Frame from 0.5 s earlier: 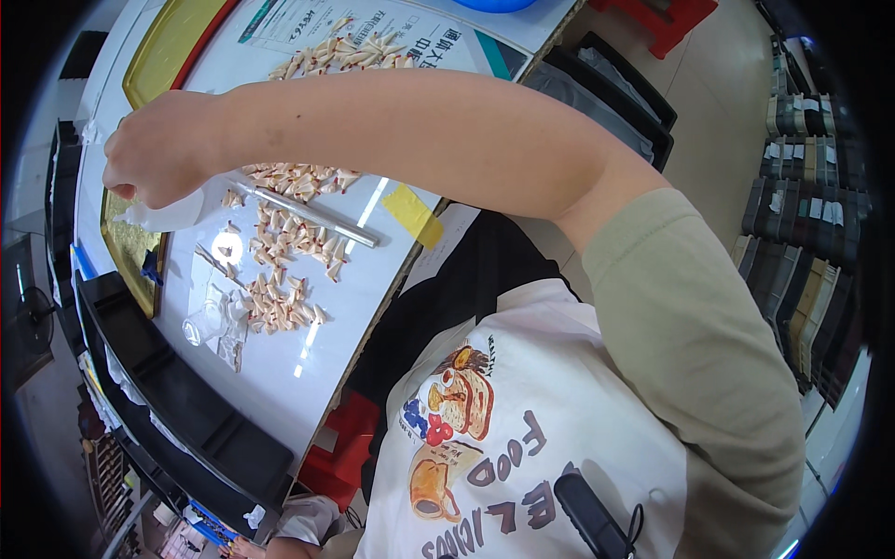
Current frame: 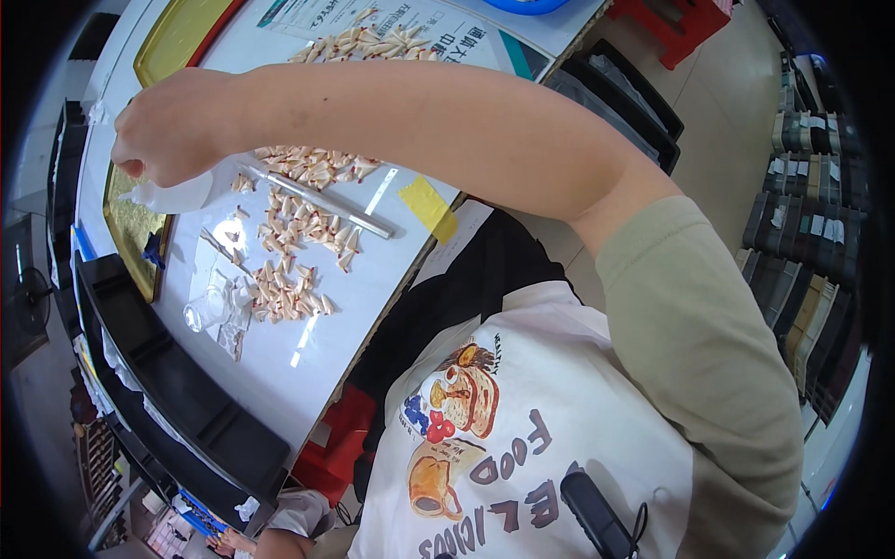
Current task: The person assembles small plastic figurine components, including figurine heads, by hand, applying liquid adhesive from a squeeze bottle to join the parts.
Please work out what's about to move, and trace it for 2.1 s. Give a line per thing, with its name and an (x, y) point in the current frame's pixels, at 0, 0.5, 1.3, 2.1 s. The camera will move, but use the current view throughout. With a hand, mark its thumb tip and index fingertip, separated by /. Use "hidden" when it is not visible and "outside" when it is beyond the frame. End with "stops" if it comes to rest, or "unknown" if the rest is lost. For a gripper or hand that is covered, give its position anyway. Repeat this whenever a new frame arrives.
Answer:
right hand: (157, 167)/(145, 172) (148, 162)/(133, 166) (364, 97)/(363, 89) (386, 60)/(373, 52)

